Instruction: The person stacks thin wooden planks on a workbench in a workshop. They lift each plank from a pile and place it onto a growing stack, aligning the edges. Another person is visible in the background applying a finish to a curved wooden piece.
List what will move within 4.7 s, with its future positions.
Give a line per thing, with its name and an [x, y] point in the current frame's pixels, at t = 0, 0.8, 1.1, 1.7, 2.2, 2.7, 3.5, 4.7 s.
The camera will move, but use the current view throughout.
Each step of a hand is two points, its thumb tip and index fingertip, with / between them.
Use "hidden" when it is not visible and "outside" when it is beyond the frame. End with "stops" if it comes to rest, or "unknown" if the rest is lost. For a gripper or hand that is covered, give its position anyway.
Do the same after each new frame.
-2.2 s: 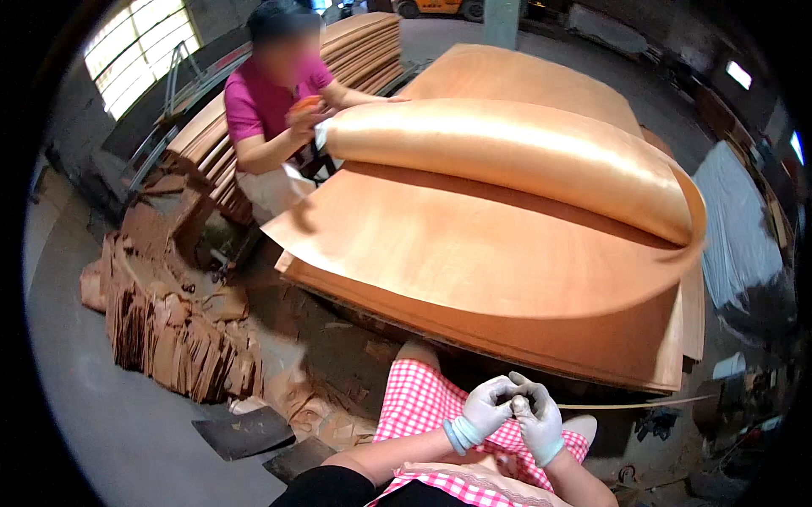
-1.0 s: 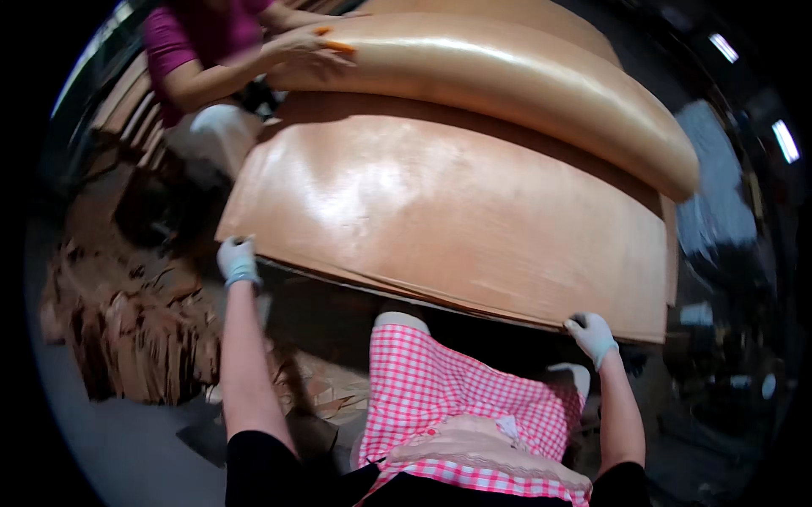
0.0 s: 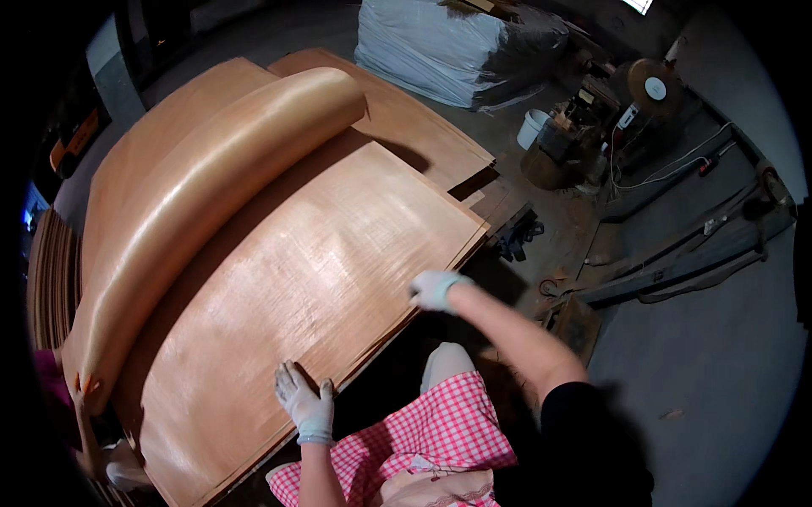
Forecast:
narrow brown veneer tape: [374, 340] [503, 223] [423, 347] [409, 407] [342, 469] [317, 452] [241, 461] [349, 364]
left hand: [325, 385]/[285, 364] [321, 384]/[294, 369] [363, 430]/[346, 421] [342, 463]/[338, 458] [325, 472]/[322, 467] [294, 469]/[289, 469] [191, 499]/[195, 504] [327, 381]/[280, 361]
right hand: [415, 303]/[414, 299] [449, 266]/[452, 261] [356, 428]/[349, 420] [331, 476]/[311, 444] [351, 470]/[347, 462] [355, 435]/[351, 430] [352, 355]/[363, 350] [364, 352]/[369, 344]

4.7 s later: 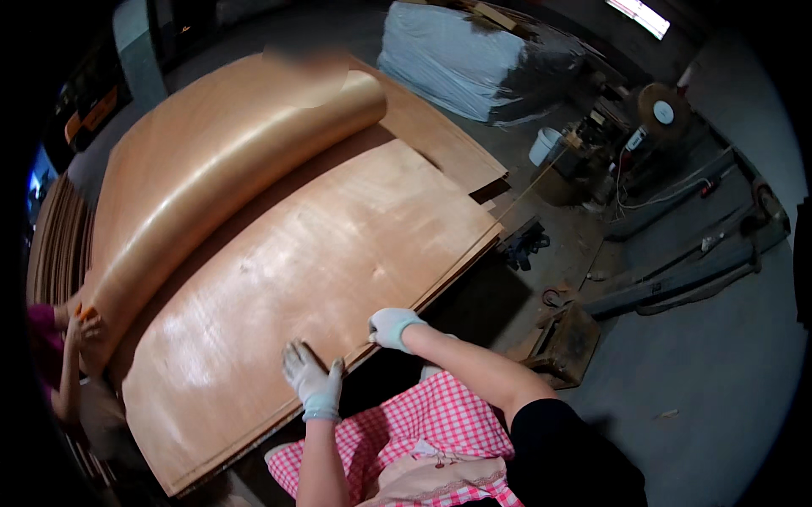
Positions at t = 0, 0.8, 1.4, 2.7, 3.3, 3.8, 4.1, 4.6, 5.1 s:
narrow brown veneer tape: [362, 347] [410, 313] [440, 334] [270, 430] [241, 439] [284, 408] [342, 366] [400, 319] [518, 218]
left hand: [338, 362]/[294, 339] [329, 376]/[288, 353] [375, 412]/[363, 402] [204, 475]/[206, 478] [182, 475]/[181, 482] [177, 456]/[160, 468] [318, 372]/[271, 356] [304, 391]/[259, 370] [316, 383]/[286, 372]
right hand: [378, 336]/[382, 330] [505, 231]/[508, 231] [365, 419]/[362, 415] [396, 338]/[402, 334] [334, 365]/[343, 358] [360, 350]/[374, 337] [354, 355]/[366, 347] [489, 238]/[489, 234] [465, 258]/[468, 256]

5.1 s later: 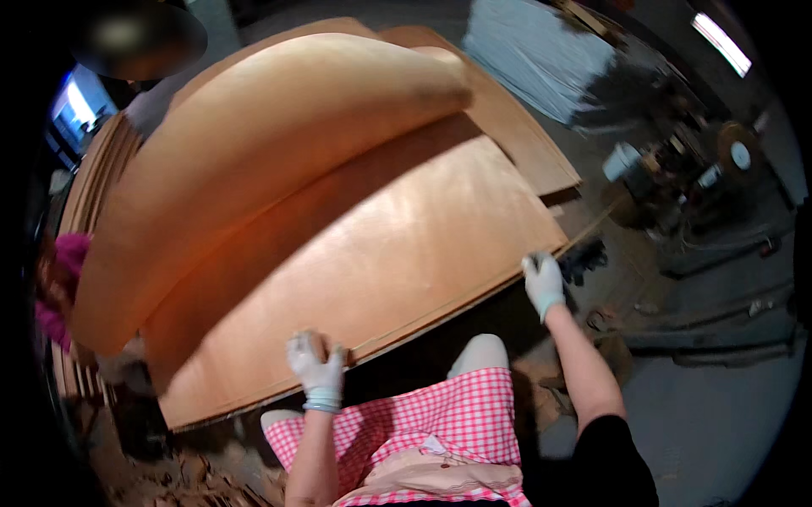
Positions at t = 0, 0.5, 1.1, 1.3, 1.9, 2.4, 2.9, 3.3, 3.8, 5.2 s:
narrow brown veneer tape: [584, 232] [441, 367] [271, 389] [271, 388] [329, 363] [423, 317] [452, 309] [509, 293] [297, 375] [436, 299]
left hand: [345, 352]/[317, 335] [356, 408]/[355, 404] [182, 413]/[183, 418] [182, 407]/[181, 410] [211, 380]/[189, 376] [361, 343]/[321, 311] [357, 351]/[319, 317] [412, 369]/[399, 358] [234, 399]/[230, 400] [364, 341]/[321, 311]
right hand: [523, 261]/[527, 260] [348, 418]/[340, 392] [450, 304]/[458, 296] [434, 309]/[445, 301] [416, 322]/[434, 313] [484, 285]/[482, 282] [564, 243]/[569, 243] [436, 351]/[437, 345] [415, 337]/[416, 329] [511, 268]/[511, 265]

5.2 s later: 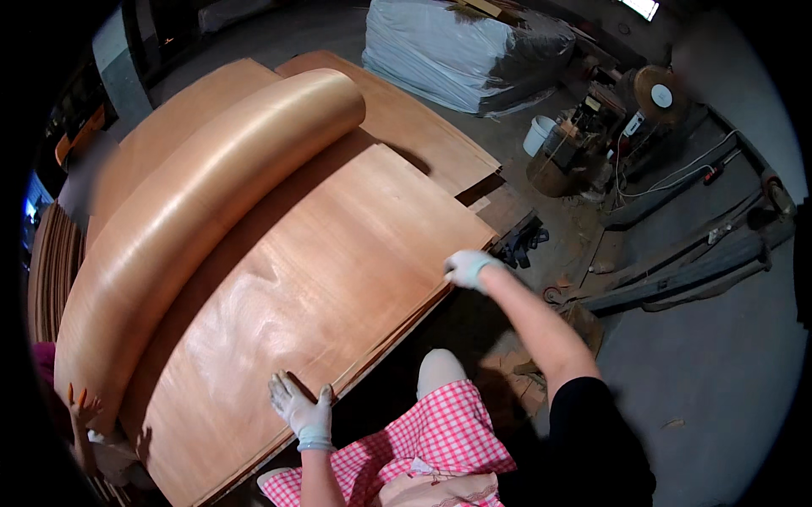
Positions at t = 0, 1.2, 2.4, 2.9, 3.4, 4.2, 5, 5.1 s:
narrow brown veneer tape: [381, 331] [378, 397] [297, 421] [361, 359] [412, 312] [415, 372] [251, 451] [250, 449]
left hand: [325, 390]/[276, 373] [310, 452]/[308, 453] [193, 496]/[190, 500] [345, 371]/[300, 350] [343, 380]/[295, 358] [364, 437]/[352, 428] [189, 494]/[191, 497] [190, 496]/[192, 499]
right hand: [448, 280]/[448, 275] [330, 446]/[319, 425] [386, 339]/[398, 327] [373, 350]/[380, 339] [487, 240]/[486, 235] [355, 439]/[353, 436] [397, 319]/[403, 313] [392, 325]/[400, 317]

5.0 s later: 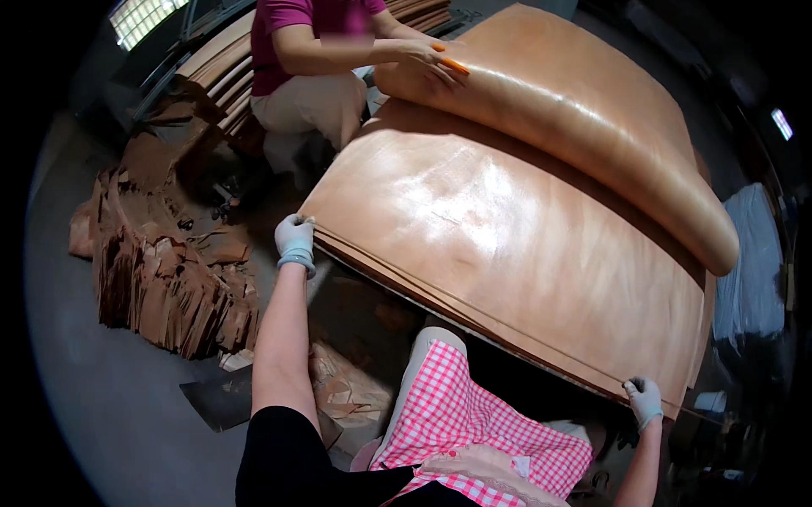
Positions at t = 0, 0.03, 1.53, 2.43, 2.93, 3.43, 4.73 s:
narrow brown veneer tape: [457, 303] [459, 302] [607, 385] [666, 418] [626, 420] [454, 306] [610, 384]
left hand: [311, 218]/[306, 221] [307, 220]/[302, 222] [533, 346]/[538, 295] [576, 399]/[575, 381] [535, 385]/[537, 381] [307, 217]/[303, 221] [553, 355]/[558, 308]
right hand: [626, 385]/[627, 387] [623, 385]/[625, 386] [659, 409]/[659, 407] [607, 412]/[608, 407] [541, 398]/[549, 374] [620, 387]/[620, 387] [651, 404]/[650, 401]

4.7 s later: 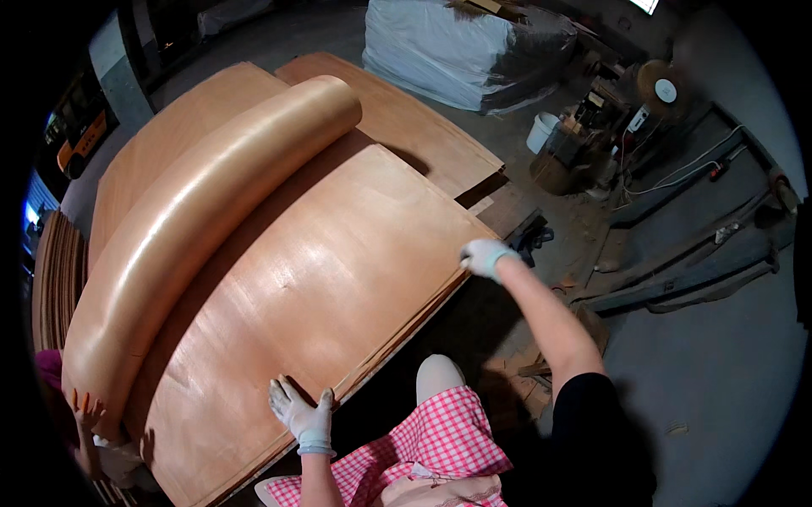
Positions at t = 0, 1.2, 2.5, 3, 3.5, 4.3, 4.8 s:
narrow brown veneer tape: [393, 333] [298, 450] [352, 368] [403, 327] [374, 368] [273, 456] [249, 462]
left hand: [326, 394]/[276, 378] [278, 463]/[278, 468] [330, 386]/[282, 372] [323, 398]/[276, 382] [354, 401]/[333, 389] [230, 490]/[226, 493] [194, 498]/[195, 500]
right hand: [461, 268]/[461, 263] [329, 438]/[319, 418] [376, 348]/[381, 339] [490, 239]/[491, 235] [409, 337]/[409, 330] [367, 389]/[366, 385] [348, 376]/[358, 363]

